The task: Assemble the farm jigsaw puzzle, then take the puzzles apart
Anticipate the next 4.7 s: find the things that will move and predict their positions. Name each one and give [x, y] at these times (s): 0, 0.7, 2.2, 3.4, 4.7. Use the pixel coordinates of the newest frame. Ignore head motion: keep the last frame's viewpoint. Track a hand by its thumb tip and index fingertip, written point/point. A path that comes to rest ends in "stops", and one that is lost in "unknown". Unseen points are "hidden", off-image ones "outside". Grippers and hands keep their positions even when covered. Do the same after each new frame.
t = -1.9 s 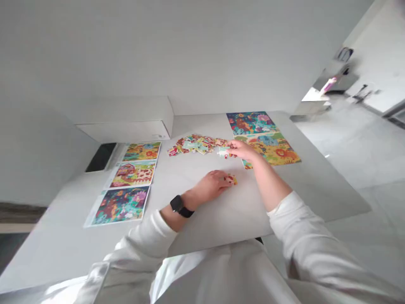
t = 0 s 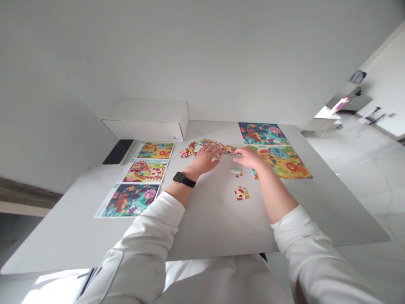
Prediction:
left hand: [218, 161]/[222, 153] [206, 158]/[211, 150] [212, 159]/[215, 153] [210, 158]/[214, 153] [209, 157]/[211, 147]
right hand: [234, 160]/[233, 156] [227, 150]/[227, 149] [234, 156]/[233, 147] [237, 149]/[238, 146] [236, 148]/[236, 145]

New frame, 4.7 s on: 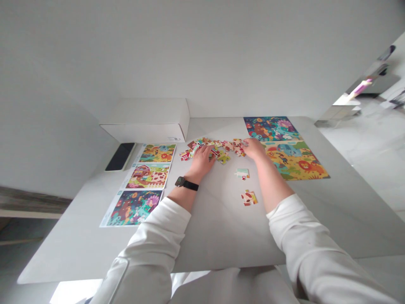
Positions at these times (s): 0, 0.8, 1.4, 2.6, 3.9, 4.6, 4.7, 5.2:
red-spotted yellow edge puzzle piece: [239, 143] [240, 136] [228, 168] [240, 184] [251, 198] [246, 191] stops
left hand: [213, 157]/[215, 147] [219, 159]/[223, 150] [223, 167]/[217, 165] [234, 192]/[231, 181] [244, 218]/[254, 209] [239, 208]/[246, 199] [239, 209]/[246, 199] [246, 216]/[251, 204]
right hand: [242, 146]/[242, 142] [239, 139]/[240, 138] [228, 171]/[227, 169] [241, 182]/[242, 178] [256, 203]/[258, 203] [250, 193]/[253, 193] [251, 185]/[251, 183] [247, 169]/[241, 167]

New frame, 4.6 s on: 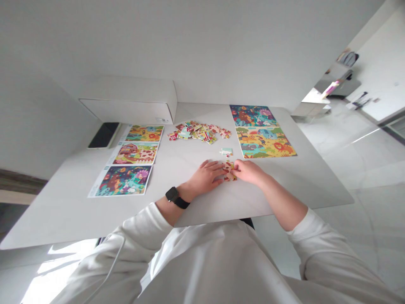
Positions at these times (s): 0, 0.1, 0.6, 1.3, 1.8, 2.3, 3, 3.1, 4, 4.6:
left hand: [222, 181]/[228, 174] [222, 181]/[229, 174] [228, 187]/[233, 177] [206, 148]/[207, 145] [186, 140]/[182, 128] [184, 140]/[180, 133] [181, 137]/[180, 135] [177, 135]/[179, 133] [185, 140]/[183, 132] [189, 139]/[190, 137]
right hand: [232, 170]/[235, 170] [233, 163]/[234, 161] [230, 150]/[225, 149] [229, 149]/[225, 148] [230, 149]/[224, 148] [226, 138]/[223, 135] [208, 146]/[207, 140] stops

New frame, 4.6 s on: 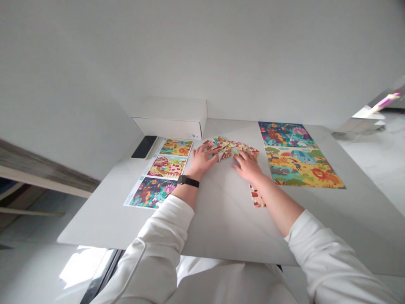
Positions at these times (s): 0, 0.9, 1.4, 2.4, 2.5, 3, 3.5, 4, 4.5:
left hand: [216, 156]/[217, 153] [220, 161]/[221, 151] [225, 166]/[228, 162] unknown

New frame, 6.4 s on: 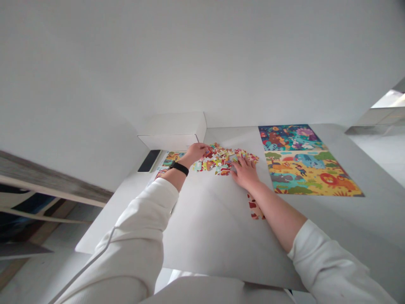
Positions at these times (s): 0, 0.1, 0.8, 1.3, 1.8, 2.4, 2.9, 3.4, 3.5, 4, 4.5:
cream and yellow fence puzzle piece: hidden hidden hidden hidden hidden hidden hidden hidden [223, 154] [210, 153] [195, 162]
left hand: [207, 150]/[209, 151] [207, 153]/[208, 150] [216, 173]/[217, 162] [209, 171]/[212, 160] [221, 165]/[221, 157] [218, 165]/[219, 160] [221, 163]/[221, 156] [225, 162]/[226, 157] [226, 163]/[228, 157] [215, 155]/[210, 157] [199, 164]/[194, 167]
right hand: [232, 171]/[232, 163] [232, 171]/[232, 163] [228, 173]/[229, 166] [233, 171]/[235, 167] [231, 173]/[230, 171] [231, 172]/[230, 167] [232, 172]/[227, 165] [232, 172]/[226, 167] [233, 172]/[226, 166] [225, 179]/[221, 176] [228, 175]/[226, 174]

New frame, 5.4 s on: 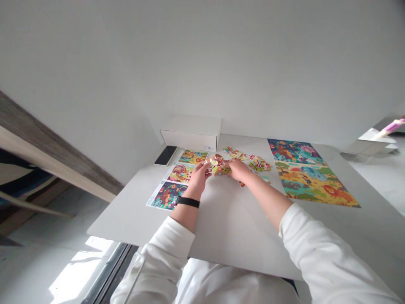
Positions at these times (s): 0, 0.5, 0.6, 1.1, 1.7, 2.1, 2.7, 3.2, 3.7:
cream and yellow fence puzzle piece: [208, 162] [231, 177] [242, 184] [241, 191] [240, 193] [235, 194] stops
yellow-green edge puzzle piece: [228, 165] [259, 168] [265, 171] [274, 178] [275, 177] [274, 178] [268, 185] stops
left hand: [211, 162]/[207, 165] [235, 181]/[232, 175] [242, 188]/[238, 183] [243, 191]/[238, 188] [246, 196]/[248, 192] [269, 213]/[271, 203] [270, 214]/[270, 204] [271, 214]/[273, 201] [269, 212]/[272, 199]
right hand: [229, 174]/[224, 167] [259, 171]/[262, 166] [267, 175]/[270, 170] [274, 182]/[277, 177] [277, 177]/[279, 180] [277, 179]/[280, 181] [273, 188]/[272, 185] [270, 189]/[268, 185] [272, 186]/[262, 178]

